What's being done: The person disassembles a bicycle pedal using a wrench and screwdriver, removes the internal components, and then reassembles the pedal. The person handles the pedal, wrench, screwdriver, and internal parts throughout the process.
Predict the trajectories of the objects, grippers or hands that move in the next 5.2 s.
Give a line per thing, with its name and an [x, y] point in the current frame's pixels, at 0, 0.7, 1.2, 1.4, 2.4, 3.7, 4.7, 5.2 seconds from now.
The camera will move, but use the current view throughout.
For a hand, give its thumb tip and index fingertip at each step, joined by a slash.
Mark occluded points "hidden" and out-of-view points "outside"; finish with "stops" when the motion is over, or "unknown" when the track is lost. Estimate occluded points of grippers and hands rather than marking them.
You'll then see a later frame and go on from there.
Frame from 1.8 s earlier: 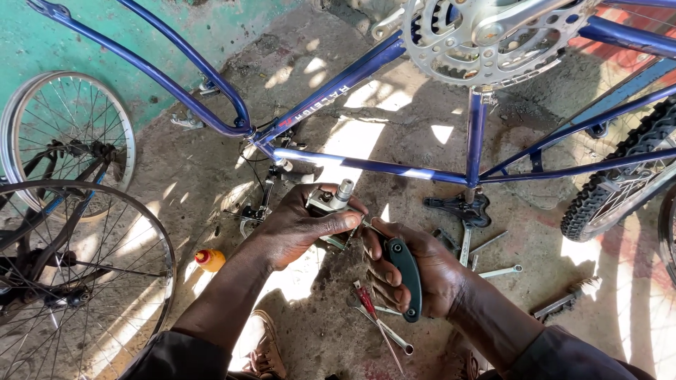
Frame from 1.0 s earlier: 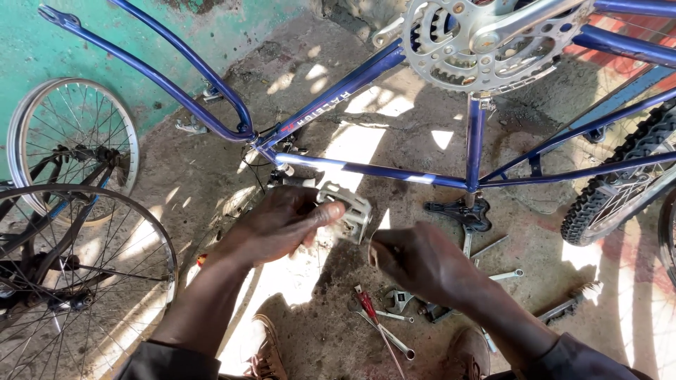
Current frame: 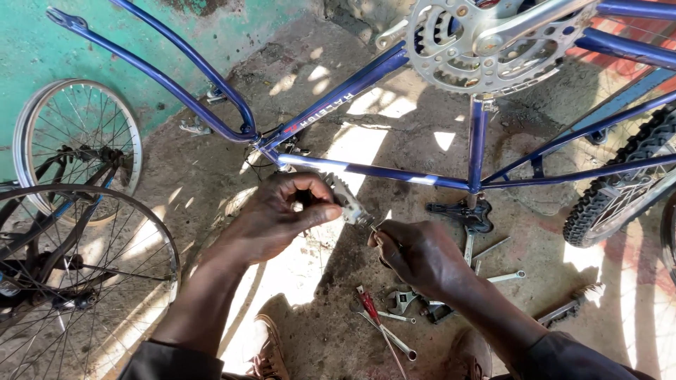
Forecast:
silver metal pedal: [345, 202] [350, 213] [343, 228] [353, 218] [351, 356] stops
folding hex key multi-tool: [384, 247] [380, 269] [377, 269] [393, 261] [393, 249] [448, 224] [445, 241] [416, 243]
left hand: [339, 214]/[328, 213] [358, 215]/[356, 175] [320, 181]/[353, 206] [326, 192]/[340, 187] [374, 225]/[377, 218] [342, 260]/[342, 258] [353, 289]/[356, 284] [336, 253]/[332, 257]
right hand: [382, 232]/[388, 256] [358, 281]/[367, 281] [369, 258]/[372, 282] [384, 240]/[377, 265] [373, 227]/[381, 255] [441, 230]/[444, 228] [438, 247]/[438, 245] [407, 249]/[421, 248]

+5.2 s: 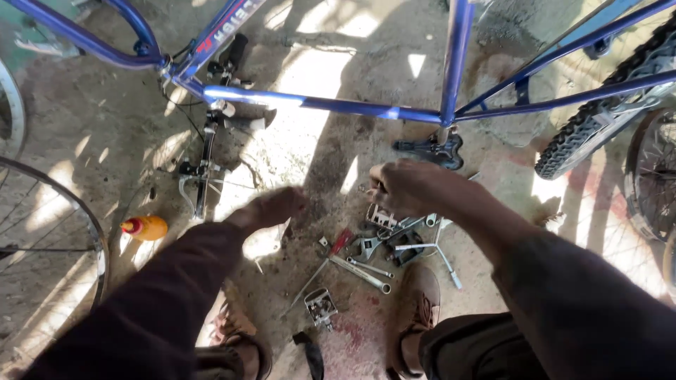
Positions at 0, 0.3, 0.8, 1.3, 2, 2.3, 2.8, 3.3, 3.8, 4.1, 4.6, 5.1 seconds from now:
silver metal pedal: [321, 307] [321, 307] [321, 307] [321, 307] [321, 307] [321, 307] [321, 307] [321, 307] [321, 307] [321, 307] [313, 307] [261, 199]
red-handled screwdriver: [325, 264] [325, 264] [325, 264] [325, 264] [325, 264] [325, 264] [324, 259] [293, 229] [294, 222] [292, 218] [284, 221] [284, 221]
adjustable wrench: [382, 237] [382, 237] [382, 237] [382, 237] [382, 237] [382, 237] [373, 228] [374, 228] [368, 236] [364, 221] [344, 209] [344, 209]
large combination wrench: [357, 271] [357, 271] [357, 271] [357, 271] [357, 271] [357, 271] [357, 271] [357, 271] [357, 271] [357, 271] [336, 267] [340, 260]
small silver wrench: [371, 268] [371, 268] [371, 268] [371, 268] [371, 268] [371, 268] [371, 268] [371, 268] [371, 268] [371, 268] [362, 265] [354, 262]
left hand: [290, 200]/[286, 204] [294, 213]/[293, 209] [288, 213]/[285, 211] [297, 198]/[298, 194] [309, 248]/[310, 246] [316, 277]/[319, 262] [320, 262]/[313, 278] [290, 249]/[284, 243] [309, 255]/[318, 246] [308, 243]/[311, 241] [308, 301]/[321, 293] [266, 212]/[260, 196]
right hand: [370, 196]/[387, 192] [367, 202]/[364, 179] [360, 222]/[361, 219] [350, 236]/[355, 230] [345, 213]/[347, 214] [309, 189]/[312, 183] [349, 252]/[342, 239] [357, 260]/[351, 244] [372, 275]/[369, 268] [370, 263]/[369, 256] [354, 285]/[351, 263] [361, 278]/[357, 262]

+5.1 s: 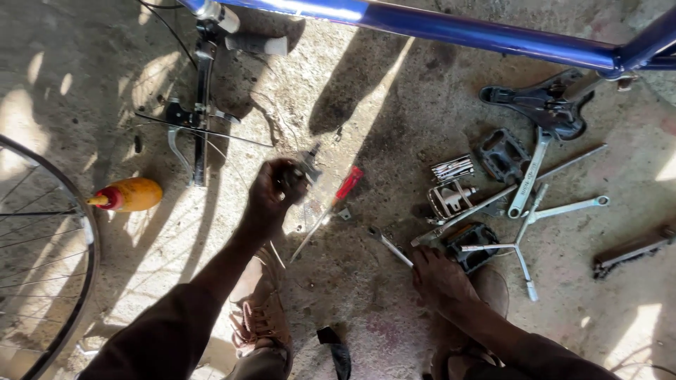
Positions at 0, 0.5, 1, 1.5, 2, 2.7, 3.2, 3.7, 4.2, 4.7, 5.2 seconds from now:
silver metal pedal: [300, 173] [276, 197] [267, 209] [264, 212] [263, 211] [280, 208] [306, 218] [298, 221] [309, 230] [334, 232] [335, 251]
folding hex key multi-tool: [452, 169] [452, 169] [452, 169] [452, 169] [452, 169] [452, 169] [452, 169] [455, 153] [415, 252] [382, 279] [388, 277]
large combination wrench: [395, 250] [386, 262] [397, 268] stops
small silver wrench: [408, 255] [403, 252] [426, 264] [426, 264] [426, 264] [426, 264] [426, 264] [426, 264] [426, 264] hidden hidden
left hand: [306, 192]/[297, 166] [270, 195]/[289, 182] [248, 170]/[276, 197] [250, 175]/[272, 200] [251, 176]/[273, 202] [268, 171]/[288, 197] [294, 181]/[312, 200] [278, 176]/[310, 203] [285, 198]/[303, 194] [323, 197]/[342, 217] [332, 208]/[333, 232]
right hand: [417, 270]/[413, 250] [401, 280]/[408, 267] [310, 266]/[313, 257] [303, 251]/[307, 248] [299, 249]/[321, 254] [333, 169]/[338, 165] [390, 240]/[390, 240] [436, 168]/[437, 140] [412, 211]/[392, 220] [373, 238]/[354, 252] [381, 243]/[372, 249]

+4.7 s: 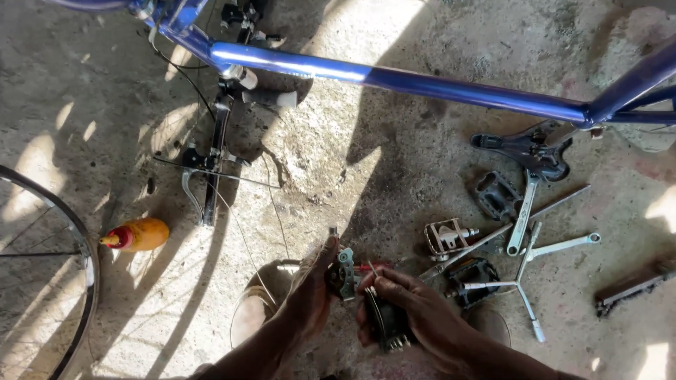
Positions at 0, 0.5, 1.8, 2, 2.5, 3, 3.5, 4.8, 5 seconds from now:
silver metal pedal: [341, 273] [341, 289] [360, 283] [362, 281] [353, 266] [355, 286] [357, 284] [357, 267] [362, 268]
folding hex key multi-tool: [388, 317] [393, 317] [397, 328] [400, 328] [409, 325] [398, 308] [405, 305] [403, 307] [408, 311]
left hand: [329, 240]/[347, 259] [338, 250]/[339, 273] [356, 252]/[358, 267] [357, 252]/[361, 268] [366, 266]/[354, 264] [365, 293]/[351, 282] [340, 329]/[361, 258] [341, 306]/[346, 232] [339, 309]/[346, 236]
right hand: [376, 279]/[359, 293] [384, 284]/[375, 289] [378, 289]/[377, 313] [380, 289]/[379, 311] [393, 276]/[387, 302] [381, 296]/[395, 324] [389, 278]/[400, 306] [391, 302]/[403, 325] [398, 303]/[406, 327]

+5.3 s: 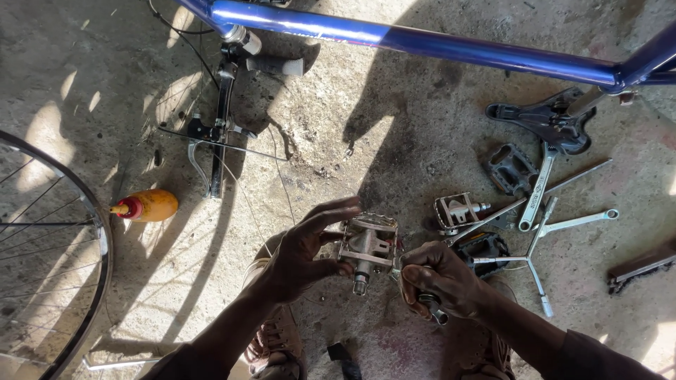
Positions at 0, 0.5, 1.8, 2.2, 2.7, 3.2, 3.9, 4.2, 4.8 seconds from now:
silver metal pedal: [369, 244] [354, 276] [362, 262] [353, 260] [351, 273] [354, 249] [360, 242] [360, 247] [355, 232]
folding hex key multi-tool: [416, 288] [416, 277] [419, 284] [414, 274] [405, 296] [401, 287] stops
left hand: [353, 272]/[354, 213] [338, 236]/[364, 248] [349, 284]/[362, 233] [338, 281]/[353, 232] [336, 236]/[356, 254] [337, 249]/[350, 219] [336, 250]/[348, 214] [328, 233]/[349, 205] [308, 225]/[335, 202]
right hand: [408, 278]/[417, 304] [397, 281]/[426, 292] [410, 268]/[413, 292] [398, 277]/[420, 291] [389, 296]/[400, 316] [387, 290]/[405, 304] [387, 288]/[398, 305] [390, 290]/[400, 312] [387, 285]/[399, 301]

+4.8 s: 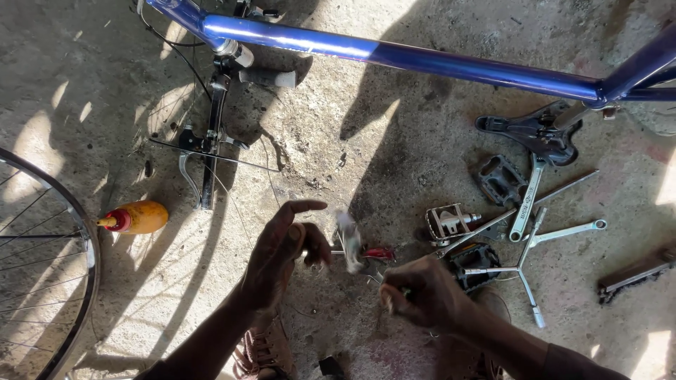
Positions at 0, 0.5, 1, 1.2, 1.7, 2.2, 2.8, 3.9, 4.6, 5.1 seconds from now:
silver metal pedal: [349, 241] [344, 156] [354, 150] [349, 153] [303, 201] [319, 222] [309, 217] [345, 254] [348, 260] [356, 241]
folding hex key multi-tool: [397, 293] [405, 268] [407, 250] [401, 239] [393, 224] [379, 245] [400, 257] [376, 282] [383, 267] [384, 271]
left hand: [302, 234]/[329, 211] [312, 223]/[308, 204] [337, 160]/[363, 138] [353, 150]/[362, 137] [278, 170]/[296, 189] [345, 201]/[345, 210] [302, 172]/[310, 189] [341, 204]/[338, 235] [354, 220]/[346, 240] [351, 267]/[352, 243]
right hand: [380, 293]/[392, 309] [396, 253]/[396, 274] [401, 228]/[394, 250] [397, 219]/[388, 235] [389, 201]/[380, 220] [368, 216]/[369, 240] [391, 227]/[391, 249] [362, 251]/[364, 277] [368, 261]/[375, 271] [370, 262]/[376, 279]

